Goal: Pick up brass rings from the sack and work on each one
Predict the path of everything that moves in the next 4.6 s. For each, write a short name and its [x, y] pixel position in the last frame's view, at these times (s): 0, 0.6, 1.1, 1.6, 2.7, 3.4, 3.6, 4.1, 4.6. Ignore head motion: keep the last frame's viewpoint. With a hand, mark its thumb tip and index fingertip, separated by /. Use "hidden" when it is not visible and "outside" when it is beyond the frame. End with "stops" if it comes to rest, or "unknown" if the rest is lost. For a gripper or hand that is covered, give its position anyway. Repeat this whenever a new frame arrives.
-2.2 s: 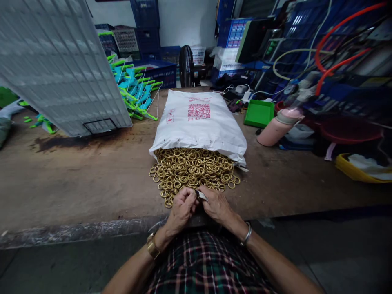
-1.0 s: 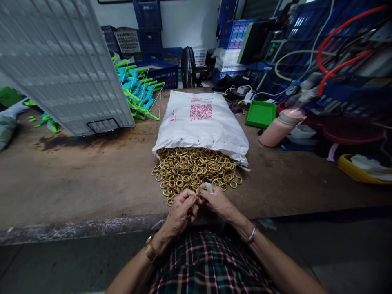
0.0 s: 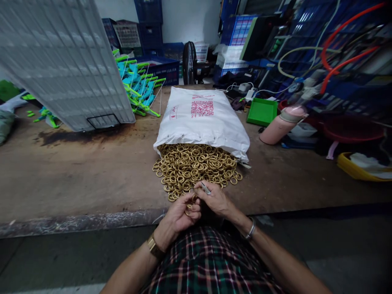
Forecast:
small trimming knife with white handle: [206, 189] [208, 189] [198, 198] [217, 187] [221, 189] [217, 194] [216, 193] [214, 199] [207, 203]
handful of brass rings: [189, 209] [188, 212] [187, 213] [183, 215] hidden hidden hidden hidden hidden
brass ring: hidden hidden hidden hidden [207, 194] [205, 198] [206, 198] [206, 199] [205, 203]
left hand: [195, 193]/[196, 196] [195, 197]/[196, 201] [193, 197]/[193, 200] [191, 199]/[191, 204] [200, 198]/[199, 199] [209, 199]/[208, 205] [210, 198]/[208, 206] [210, 199]/[206, 205] [208, 203]/[204, 211]
right hand: [195, 190]/[195, 192] [201, 188]/[201, 195] [204, 200]/[199, 201] [215, 188]/[213, 190] [211, 189]/[211, 193] [207, 194]/[209, 200] [208, 193]/[211, 201] [212, 200]/[208, 202] [214, 208]/[206, 201]

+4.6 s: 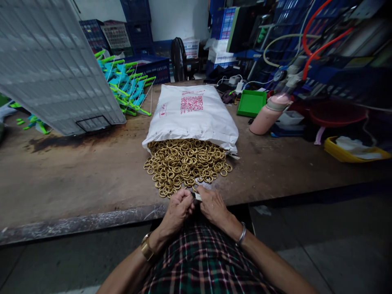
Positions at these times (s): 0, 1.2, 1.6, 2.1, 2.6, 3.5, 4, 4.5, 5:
small trimming knife with white handle: [197, 196] [207, 185] [203, 185] [200, 189] [196, 196] [201, 182] [198, 172] [205, 179] [202, 184]
handful of brass rings: hidden [179, 206] hidden hidden hidden [182, 217] [176, 212] hidden hidden
brass ring: hidden [198, 189] [192, 196] [190, 192] [190, 194] [191, 200] hidden hidden hidden
left hand: [194, 195]/[191, 203] [187, 194]/[186, 192] [192, 195]/[194, 196] [193, 194]/[192, 202] [191, 193]/[190, 200] [189, 200]/[190, 210] [181, 195]/[184, 198] [188, 187]/[188, 185] [189, 191]/[192, 193]
right hand: [204, 200]/[197, 195] [199, 187]/[200, 190] [194, 190]/[195, 191] [192, 189]/[196, 195] [199, 198]/[194, 200] [204, 184]/[200, 182] [201, 173]/[199, 171] [196, 181]/[195, 185] [192, 185]/[194, 193]

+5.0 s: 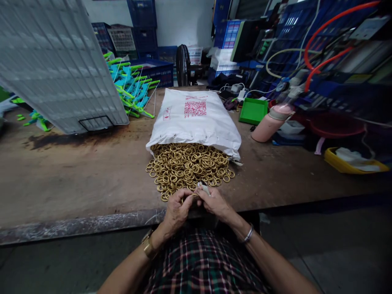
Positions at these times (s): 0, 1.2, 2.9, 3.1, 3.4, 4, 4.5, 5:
small trimming knife with white handle: [205, 189] [201, 197] [195, 173] [200, 179] [200, 183] [204, 184] [197, 193] [204, 186]
handful of brass rings: hidden [186, 212] hidden hidden hidden [186, 206] [182, 207] [178, 209]
brass ring: hidden hidden hidden [190, 182] [187, 185] [193, 189] [192, 192] [195, 198]
left hand: [193, 195]/[196, 198] [191, 194]/[193, 201] [181, 188]/[182, 193] [185, 183]/[185, 180] [187, 186]/[189, 190] [192, 189]/[193, 196] [193, 189]/[192, 196] [194, 199]/[196, 209]
right hand: [196, 189]/[197, 198] [199, 197]/[197, 201] [193, 173]/[190, 173] [191, 178]/[189, 182] [190, 183]/[189, 189] [197, 183]/[199, 191] [203, 197]/[196, 196] [204, 188]/[201, 189]

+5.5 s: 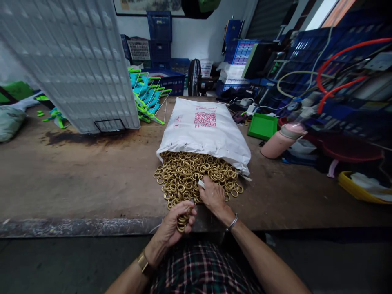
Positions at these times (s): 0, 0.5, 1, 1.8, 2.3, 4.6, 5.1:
small trimming knife with white handle: [201, 184] [214, 187] [211, 195] [213, 199] [203, 206] [219, 200] [217, 208]
handful of brass rings: [182, 222] hidden hidden [190, 220] [194, 221] hidden hidden
brass ring: hidden [203, 191] [200, 199] [201, 201] [197, 205] hidden hidden
left hand: [190, 207]/[193, 205] [194, 198]/[193, 200] [201, 200]/[202, 204] [198, 201]/[197, 206] [198, 204]/[196, 211] [196, 241]/[193, 248] [199, 214]/[196, 205]
right hand: [202, 185]/[203, 185] [206, 189]/[205, 188] [200, 195]/[202, 201] [205, 198]/[204, 205] [208, 211]/[200, 210] [213, 197]/[208, 194] [209, 205]/[204, 207]

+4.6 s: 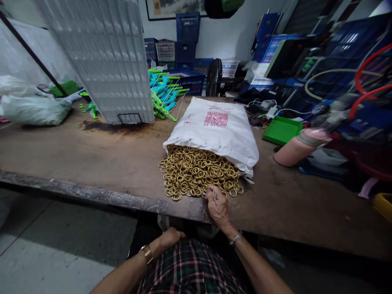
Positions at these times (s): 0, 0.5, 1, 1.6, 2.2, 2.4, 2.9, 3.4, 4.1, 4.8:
small trimming knife with white handle: [214, 194] [209, 200] [206, 201] [205, 202] [197, 207] [196, 206] [209, 200] [204, 198] [208, 197] [202, 203]
brass ring: [205, 194] [198, 197] [196, 201] [194, 201] [192, 203] [191, 202] [197, 207] [182, 209] hidden hidden
left hand: [187, 228]/[182, 232] [189, 200]/[189, 193] [196, 202]/[196, 206] [193, 201]/[192, 207] [192, 202]/[190, 208] [191, 202]/[189, 208] [195, 209]/[195, 219] [187, 196]/[186, 203] [197, 197]/[197, 201] [195, 196]/[193, 204]
right hand: [208, 190]/[205, 188] [202, 196]/[198, 197] [199, 197]/[199, 208] [200, 201]/[198, 205] [200, 212]/[194, 209] [200, 211]/[193, 207] [209, 201]/[206, 199] [210, 201]/[205, 198] [199, 194]/[201, 203] [202, 205]/[197, 205]

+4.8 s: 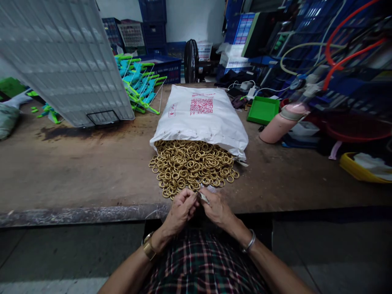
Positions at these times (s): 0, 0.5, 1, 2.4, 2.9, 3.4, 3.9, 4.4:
small trimming knife with white handle: [203, 197] [200, 198] [198, 190] [201, 192] [207, 189] [206, 189] [205, 193] [197, 197]
brass ring: hidden hidden [177, 218] [177, 209] hidden hidden hidden hidden
brass ring: [197, 194] [194, 196] hidden [179, 204] hidden hidden hidden hidden
left hand: [196, 194]/[195, 202] [197, 199]/[194, 207] [182, 193]/[185, 199] [183, 195]/[184, 193] [195, 191]/[194, 196] [196, 193]/[196, 204] [192, 195]/[193, 201] [191, 196]/[192, 205]
right hand: [204, 199]/[199, 201] [203, 200]/[196, 197] [201, 192]/[197, 188] [199, 192]/[197, 194] [197, 190]/[200, 196] [196, 190]/[199, 194] [201, 192]/[199, 197] [201, 202]/[193, 200]

